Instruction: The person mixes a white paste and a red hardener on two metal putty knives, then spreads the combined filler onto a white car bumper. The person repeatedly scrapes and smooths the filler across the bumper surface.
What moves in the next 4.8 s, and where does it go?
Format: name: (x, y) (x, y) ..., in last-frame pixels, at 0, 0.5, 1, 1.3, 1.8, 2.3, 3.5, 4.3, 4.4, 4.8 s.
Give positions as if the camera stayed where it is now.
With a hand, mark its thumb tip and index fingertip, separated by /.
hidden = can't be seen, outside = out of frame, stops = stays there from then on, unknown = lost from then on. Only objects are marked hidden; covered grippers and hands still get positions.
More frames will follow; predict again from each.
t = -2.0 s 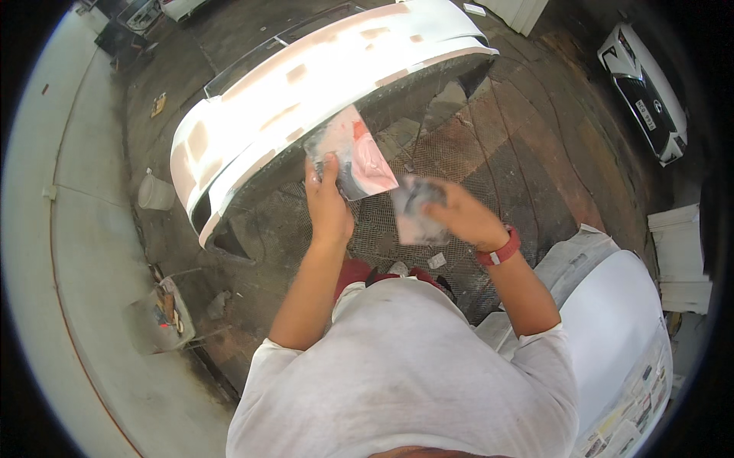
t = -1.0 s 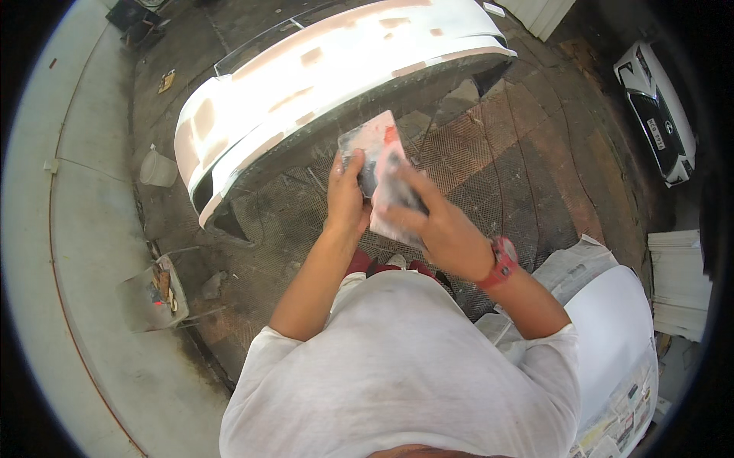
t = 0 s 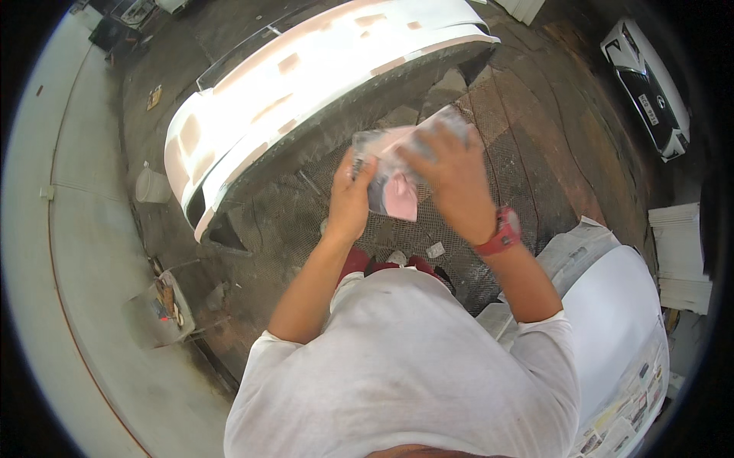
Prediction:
metal putty knife loaded with pink filler: (387, 174) (366, 155) (361, 155) (390, 184) (365, 155) (372, 167) (340, 165) (348, 156) (365, 162) (340, 165)
gray metal putty knife: (427, 142) (402, 176) (410, 184) (452, 164) (413, 173) (420, 153) (403, 191) (411, 206) (436, 155) (417, 185)
left hand: (367, 156)/(369, 142) (349, 153)/(351, 140) (341, 151)/(337, 138) (371, 165)/(380, 153) (357, 155)/(351, 139) (353, 160)/(356, 147) (328, 164)/(331, 152) (333, 158)/(327, 145) (348, 160)/(347, 146) (327, 163)/(324, 151)
right hand: (429, 177)/(404, 156) (418, 205)/(394, 177) (414, 192)/(404, 164) (459, 154)/(451, 132) (415, 199)/(387, 182) (437, 185)/(409, 160) (414, 226)/(381, 212) (426, 194)/(410, 163) (444, 177)/(423, 146) (426, 215)/(388, 205)

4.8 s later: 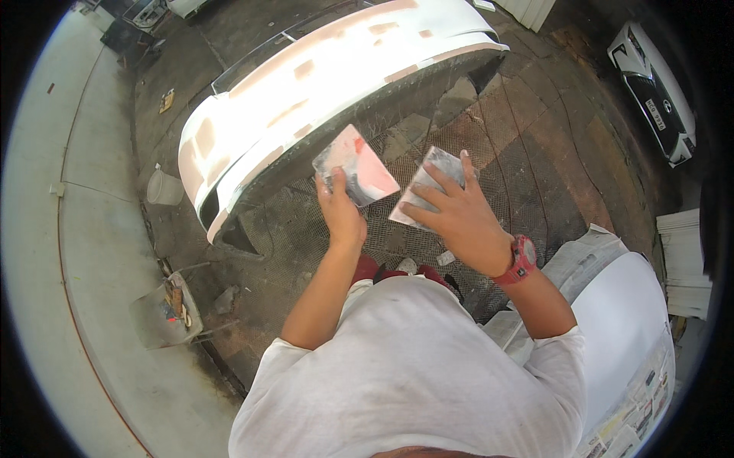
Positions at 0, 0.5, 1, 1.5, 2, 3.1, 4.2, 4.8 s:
metal putty knife loaded with pink filler: (357, 168) (398, 178) (393, 171) (365, 158) (376, 157) (380, 168) (356, 158) (264, 109)
gray metal putty knife: (431, 189) (438, 164) (458, 150) (407, 202) (429, 179) (433, 166) (390, 168) (308, 122)
left hand: (344, 166)/(340, 155) (375, 166)/(378, 152) (377, 163)/(372, 145) (355, 158)/(357, 146) (360, 156)/(361, 142) (362, 162)/(363, 150) (338, 157)/(340, 144) (243, 110)/(248, 107)
right hand: (440, 218)/(403, 208) (440, 185)/(430, 147) (463, 181)/(440, 145) (435, 226)/(392, 217) (434, 200)/(428, 157) (448, 194)/(424, 162) (405, 201)/(375, 174) (319, 140)/(291, 132)

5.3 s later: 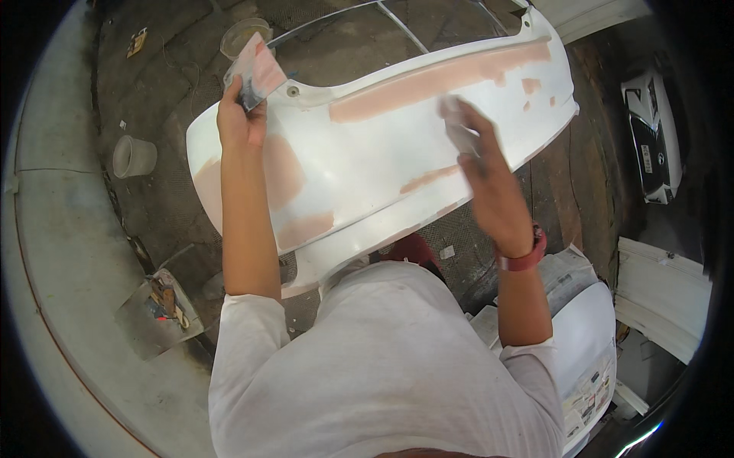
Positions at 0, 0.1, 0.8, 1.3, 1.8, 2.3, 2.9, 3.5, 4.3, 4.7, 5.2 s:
metal putty knife loaded with pink filler: (256, 71) (263, 67) (277, 69) stops
gray metal putty knife: (461, 129) (398, 133) (385, 117) (384, 115) (373, 121) (384, 109) (413, 108) (407, 117) (414, 125) (441, 90) (450, 92)
left hand: (235, 77)/(243, 75) (243, 69)/(252, 68) (255, 69)/(261, 62) (258, 68)/(264, 60) (259, 68)/(265, 61) (257, 67)/(264, 60) (256, 67)/(261, 60) stops
right hand: (467, 161)/(458, 116) (424, 151)/(382, 114) (406, 135)/(357, 114) (396, 137)/(357, 112) (389, 139)/(345, 115) (397, 123)/(360, 101) (427, 126)/(387, 104) (427, 134)/(390, 109) (441, 134)/(401, 113) (460, 109)/(426, 80) (468, 113)/(436, 83)

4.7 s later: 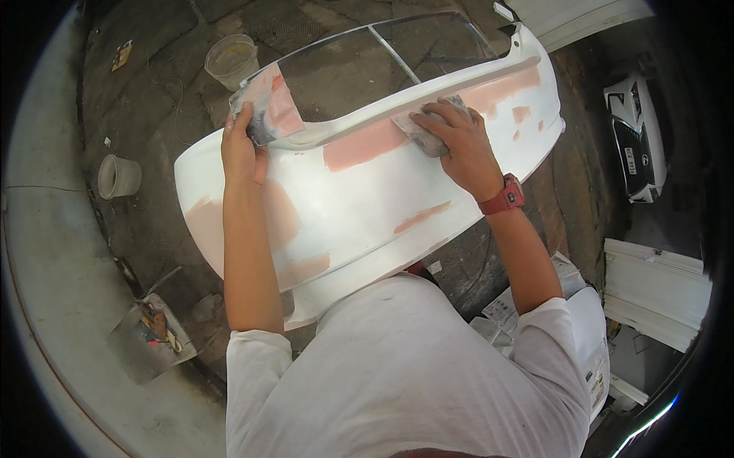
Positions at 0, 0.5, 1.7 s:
gray metal putty knife: (434, 126) (442, 129) (455, 127)
right hand: (451, 145)/(418, 117) (459, 149)/(429, 121) (474, 144)/(447, 121)

